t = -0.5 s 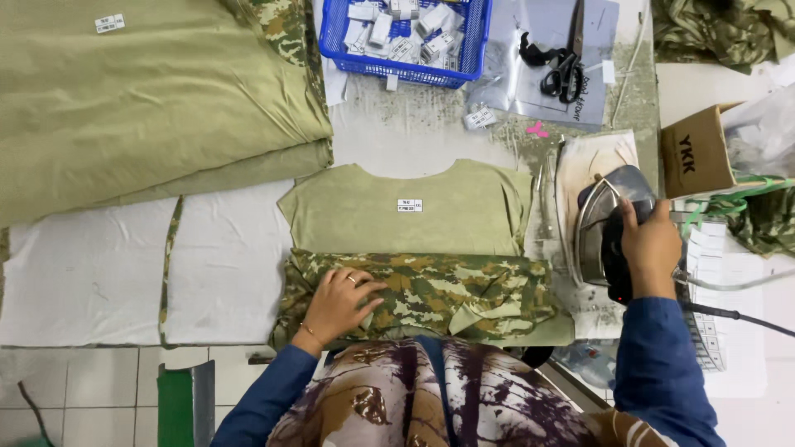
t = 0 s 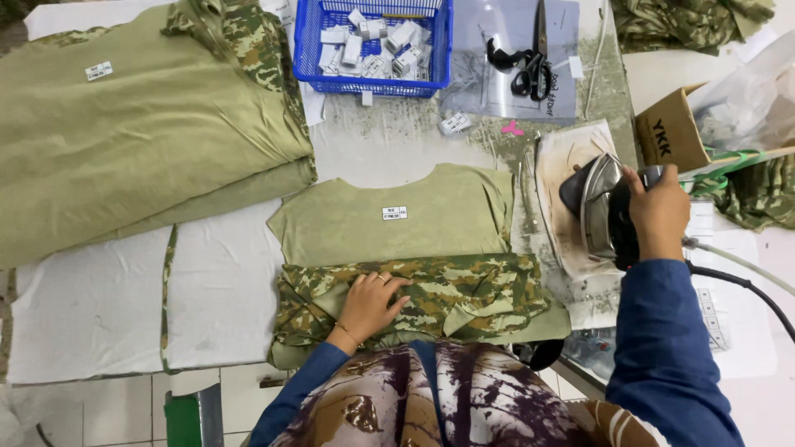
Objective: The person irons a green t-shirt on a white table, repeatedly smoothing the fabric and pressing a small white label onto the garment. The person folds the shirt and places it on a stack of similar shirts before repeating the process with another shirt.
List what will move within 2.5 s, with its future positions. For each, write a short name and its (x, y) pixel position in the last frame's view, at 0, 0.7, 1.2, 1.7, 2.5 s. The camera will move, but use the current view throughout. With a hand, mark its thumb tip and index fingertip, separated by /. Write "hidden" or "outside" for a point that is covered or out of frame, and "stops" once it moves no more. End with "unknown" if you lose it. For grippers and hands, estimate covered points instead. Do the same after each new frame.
green and camouflage t-shirt panel: (410, 298) (413, 292) (402, 238) (399, 225) (396, 222)
left hand: (408, 299)/(409, 284) (421, 300)/(415, 284) (332, 228)/(323, 222) (329, 193)/(324, 193) (354, 219)/(352, 205)
right hand: (624, 172)/(656, 187) (430, 283)/(442, 282) (483, 207)/(477, 201) (472, 190)/(475, 186) (345, 310)/(338, 296)

